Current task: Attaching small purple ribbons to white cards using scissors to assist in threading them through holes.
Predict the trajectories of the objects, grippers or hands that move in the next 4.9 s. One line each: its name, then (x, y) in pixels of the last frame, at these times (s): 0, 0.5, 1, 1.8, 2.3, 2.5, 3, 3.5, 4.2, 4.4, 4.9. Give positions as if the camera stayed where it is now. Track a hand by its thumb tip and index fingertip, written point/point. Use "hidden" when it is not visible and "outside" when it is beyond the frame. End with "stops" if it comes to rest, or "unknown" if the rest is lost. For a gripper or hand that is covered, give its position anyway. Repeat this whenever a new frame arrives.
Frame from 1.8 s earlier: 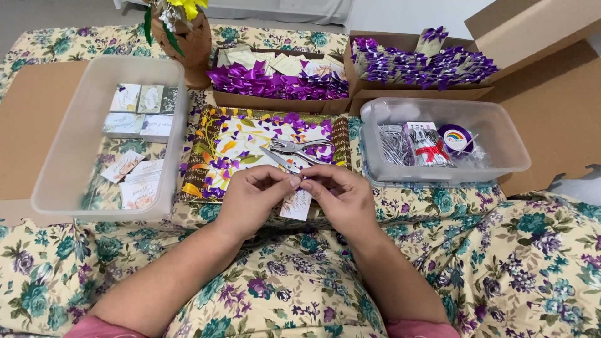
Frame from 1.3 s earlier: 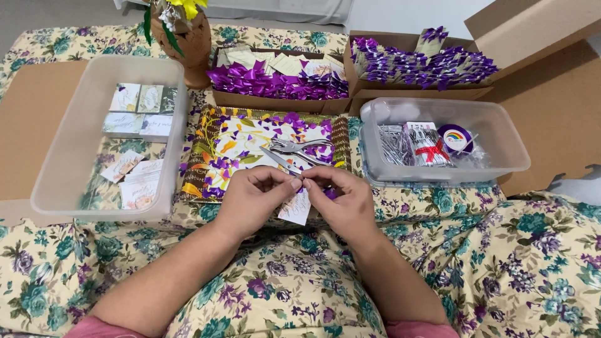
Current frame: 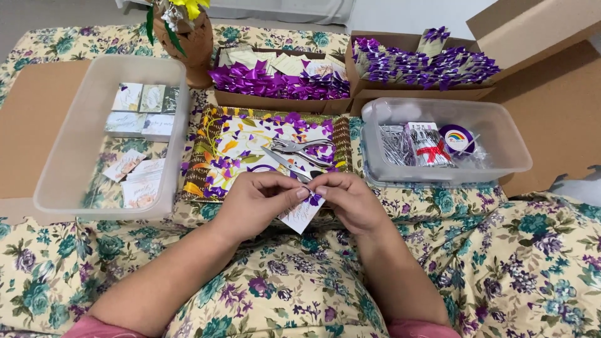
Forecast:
left hand: (302, 196)/(303, 192) (303, 206)/(306, 203) (300, 207)/(304, 205) (300, 195)/(302, 192) (299, 194)/(303, 190) (301, 193)/(304, 189) (305, 190)/(306, 185) (303, 197)/(309, 195) (305, 202)/(311, 202) (303, 201)/(308, 201) (301, 199)/(305, 199)
right hand: (318, 187)/(309, 185) (319, 195)/(317, 201) (323, 193)/(320, 199) (310, 200)/(309, 192) (312, 193)/(311, 186) (316, 197)/(311, 196) (323, 194)/(312, 188) (324, 191)/(312, 193) (321, 200)/(316, 205) (321, 195)/(315, 200) (312, 196)/(309, 192)

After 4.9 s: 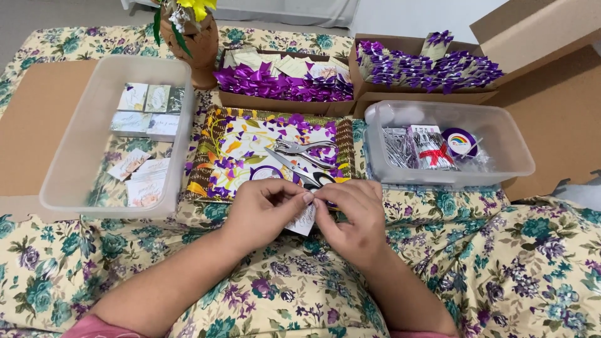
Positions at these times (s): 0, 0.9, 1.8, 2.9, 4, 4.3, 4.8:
white card with purple ribbon bow: (302, 219) (308, 210) (305, 199) (318, 72) (303, 69) (294, 66) hidden
left hand: (304, 201)/(307, 200) (305, 199)/(306, 190) (303, 192)/(303, 170) (302, 69)/(299, 60) (285, 82)/(293, 59) (289, 90)/(297, 66) (285, 66)/(288, 55)
right hand: (315, 197)/(312, 193) (318, 188)/(315, 185) (312, 184)/(309, 183) (310, 178)/(312, 164) (305, 190)/(316, 171) stops

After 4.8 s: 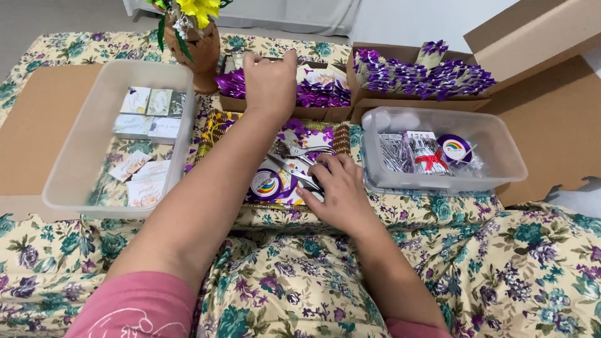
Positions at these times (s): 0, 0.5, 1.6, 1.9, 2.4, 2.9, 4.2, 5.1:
left hand: (285, 70)/(288, 60) (296, 76)/(295, 75) (308, 82)/(306, 80) (298, 75)/(304, 74) (317, 71)/(324, 58) (285, 196)/(278, 186) (292, 185)/(300, 166) (298, 182)/(306, 174)
right hand: (302, 191)/(314, 175) (302, 190)/(313, 172) (302, 190)/(313, 172) (302, 189)/(313, 172) (302, 188)/(312, 170) (307, 184)/(316, 175) (322, 172)/(324, 165) (310, 182)/(308, 171)

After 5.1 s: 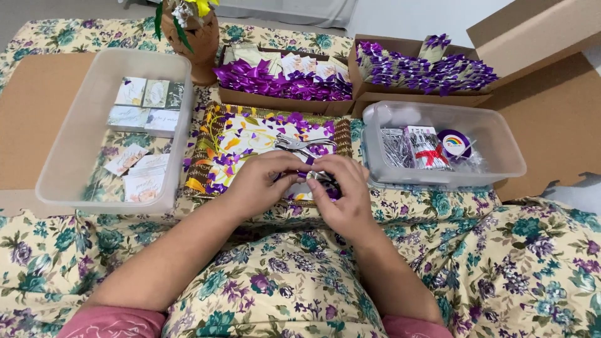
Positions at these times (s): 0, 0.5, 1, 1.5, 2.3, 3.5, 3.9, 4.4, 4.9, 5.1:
black-handled scissors: (313, 174) (313, 174) (313, 174) (313, 174) (313, 174) (313, 174) (316, 174) (330, 183) (319, 196) (318, 195)
left hand: (300, 179)/(308, 170) (301, 180)/(309, 154) (299, 177)/(306, 154) (301, 178)/(310, 158) (302, 187)/(309, 183) (287, 157)/(298, 147) (290, 169)/(296, 146) (287, 167)/(292, 139) (291, 183)/(308, 156) (293, 186)/(309, 162)
right hand: (312, 178)/(310, 167) (310, 177)/(313, 174) (319, 167)/(312, 162) (319, 171)/(314, 167) (320, 170)/(320, 165) (325, 186)/(322, 171) (330, 189)/(323, 171) (335, 216)/(330, 186) (328, 230)/(322, 195) (328, 230)/(320, 196)

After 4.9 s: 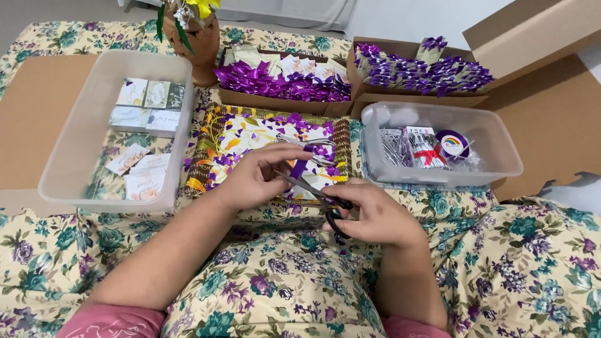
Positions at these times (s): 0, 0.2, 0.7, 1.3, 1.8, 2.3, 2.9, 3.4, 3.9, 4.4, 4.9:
black-handled scissors: (318, 195) (317, 194) (318, 195) (317, 195) (326, 185) (314, 181) (295, 159) stops
short piece of purple ribbon: hidden hidden hidden hidden (295, 154) (297, 155) (311, 173) (307, 179) (314, 178) stops
left hand: (291, 182)/(308, 155) (292, 185)/(308, 161) (291, 187)/(308, 162) (294, 189)/(310, 161) (291, 174)/(301, 142) (294, 167)/(291, 137) (304, 174)/(304, 166) (309, 187)/(308, 162) (308, 181)/(307, 159) (304, 181)/(311, 174) (302, 179)/(307, 174)
right hand: (327, 229)/(322, 195) (327, 229)/(320, 195) (338, 224)/(319, 194) (332, 223)/(320, 191) (343, 209)/(325, 180) (324, 192)/(318, 181) (319, 183)/(319, 177) (321, 183)/(321, 173) (320, 184)/(325, 170) (318, 182)/(317, 175) (318, 178)/(313, 174)

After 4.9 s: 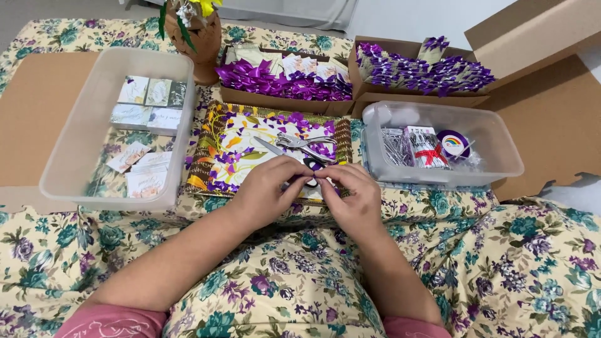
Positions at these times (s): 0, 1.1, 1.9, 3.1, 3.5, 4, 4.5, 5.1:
black-handled scissors: (297, 158) (315, 167) (327, 184) (317, 183) (311, 178) (305, 176) stops
short piece of purple ribbon: (314, 175) (300, 164) (295, 167) (297, 169) (302, 166) (300, 163) stops
left hand: (305, 178)/(310, 173) (294, 169)/(295, 165) (294, 176)/(298, 173) (295, 180)/(298, 178) (296, 171)/(300, 169) (298, 165)/(300, 165) stops
right hand: (321, 177)/(316, 173) (325, 186)/(322, 164) (329, 222)/(327, 181) (318, 220)/(314, 187) (300, 212)/(308, 180) (292, 207)/(299, 181) (288, 206)/(297, 184) (290, 200)/(300, 183)

